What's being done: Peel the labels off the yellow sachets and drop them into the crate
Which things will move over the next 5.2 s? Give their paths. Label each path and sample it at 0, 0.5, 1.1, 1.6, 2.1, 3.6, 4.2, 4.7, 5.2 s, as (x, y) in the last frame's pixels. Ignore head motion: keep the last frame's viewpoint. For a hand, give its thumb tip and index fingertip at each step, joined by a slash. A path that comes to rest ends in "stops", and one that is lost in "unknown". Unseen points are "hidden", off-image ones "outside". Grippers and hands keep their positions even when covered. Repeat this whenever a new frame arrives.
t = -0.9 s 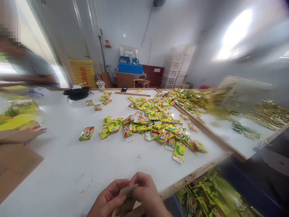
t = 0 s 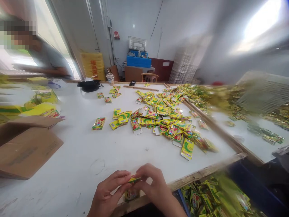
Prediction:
yellow sachet pack: (136, 125) (135, 124) (131, 162) (139, 187) (140, 182) hidden hidden hidden hidden
yellow sachet pack: (99, 123) (99, 123) (99, 123) (99, 123) (99, 123) (118, 146) (144, 178) (144, 182) (145, 181)
left hand: (127, 187)/(133, 180) (141, 128)/(142, 124) (132, 159)/(129, 160) (137, 181)/(139, 182) (137, 170)/(138, 166) (121, 149)/(116, 134) (143, 181)/(138, 166) (138, 171)/(141, 167) (141, 172)/(142, 164)

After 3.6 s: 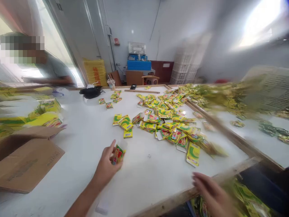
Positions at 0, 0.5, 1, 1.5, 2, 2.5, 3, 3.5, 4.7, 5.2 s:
yellow sachet pack: (118, 154) (145, 192) (144, 199) (146, 197) (147, 199) (173, 184) hidden hidden hidden hidden
yellow sachet pack: (128, 133) (128, 133) (128, 133) (128, 133) (128, 133) (128, 133) (137, 150) (140, 194) (145, 195) (184, 184)
left hand: (122, 157)/(116, 140) (145, 193)/(139, 176) (139, 182)/(142, 177) (142, 184)/(143, 174) (141, 194)/(146, 181) (140, 159)/(141, 151) (137, 150)/(137, 142) (130, 180)/(139, 175) (140, 188)/(146, 180) (137, 155)/(137, 143)
right hand: (195, 181)/(192, 177) (152, 183)/(151, 174) (153, 185)/(149, 175) (151, 180)/(150, 174) (152, 189)/(151, 185) (189, 181)/(189, 180) (214, 191)/(213, 184) (146, 183)/(144, 178) (150, 185)/(148, 181) (196, 182)/(195, 175)

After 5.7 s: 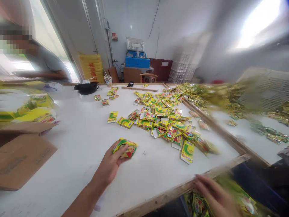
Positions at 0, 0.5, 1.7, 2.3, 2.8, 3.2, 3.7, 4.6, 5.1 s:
yellow sachet pack: (126, 148) (138, 184) (132, 198) (132, 198) (131, 203) (166, 185) hidden hidden hidden
yellow sachet pack: (171, 134) (171, 134) (171, 134) (171, 134) (171, 134) (171, 134) (173, 137) (135, 196) (136, 194)
left hand: (128, 147)/(130, 143) (131, 176)/(135, 167) (130, 197)/(136, 177) (130, 192)/(129, 182) (128, 204)/(132, 194) (148, 184)/(148, 169) (169, 137)/(167, 136) (132, 192)/(135, 187) (131, 184)/(133, 175)
right hand: (196, 185)/(195, 178) (147, 185)/(143, 173) (144, 190)/(133, 183) (137, 187)/(136, 182) (141, 198)/(133, 194) (175, 180)/(173, 176) (238, 204)/(238, 197) (143, 186)/(141, 186) (141, 179)/(139, 177)

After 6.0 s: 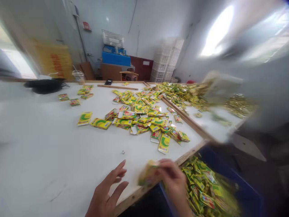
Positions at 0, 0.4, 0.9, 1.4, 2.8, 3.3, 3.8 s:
yellow sachet pack: (164, 143) (166, 139) (119, 191) (119, 190) (131, 184) hidden hidden
yellow sachet pack: (139, 130) (139, 130) (139, 130) (139, 130) (139, 130) (141, 137) (106, 194)
left hand: (126, 181)/(127, 163) (168, 149)/(172, 146) (116, 177)/(119, 177) (118, 182)/(119, 183) (125, 176)/(129, 173) (136, 138)/(136, 141) (96, 186)/(104, 182)
right hand: (162, 169)/(161, 167) (209, 182)/(207, 176) (126, 181)/(122, 179) (121, 182)/(119, 181) (142, 180)/(139, 181) unknown

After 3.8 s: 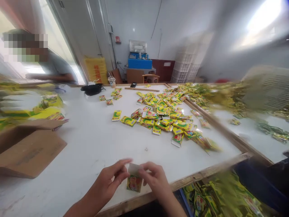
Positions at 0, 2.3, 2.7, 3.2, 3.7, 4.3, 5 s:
yellow sachet pack: (157, 129) (157, 129) (156, 128) (139, 180) (139, 178) (139, 176) (142, 181)
left hand: (128, 172)/(133, 170) (157, 132)/(156, 129) (160, 131)/(159, 129) (138, 165)/(141, 170) (137, 172)/(141, 168) (133, 174)/(134, 165) (138, 181)/(142, 170)
right hand: (139, 171)/(137, 172) (235, 196)/(233, 188) (166, 151)/(162, 148) (146, 166)/(142, 167) (142, 168)/(140, 171) (143, 164)/(141, 164) (145, 177)/(145, 172)

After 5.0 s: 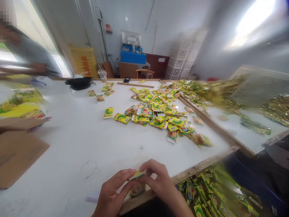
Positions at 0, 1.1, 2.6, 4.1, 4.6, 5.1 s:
yellow sachet pack: (121, 119) (125, 157) (134, 184) (135, 186) (191, 168) hidden
yellow sachet pack: (159, 124) (159, 124) (159, 124) (159, 124) (159, 124) (159, 134)
left hand: (133, 183)/(137, 171) (130, 161)/(131, 154) (137, 175)/(135, 165) (131, 180)/(134, 175) (150, 151)/(151, 141) (161, 134)/(160, 132)
right hand: (140, 178)/(140, 173) (197, 166)/(196, 163) (140, 178)/(137, 172) (139, 176)/(137, 174) (198, 167)/(198, 163) unknown

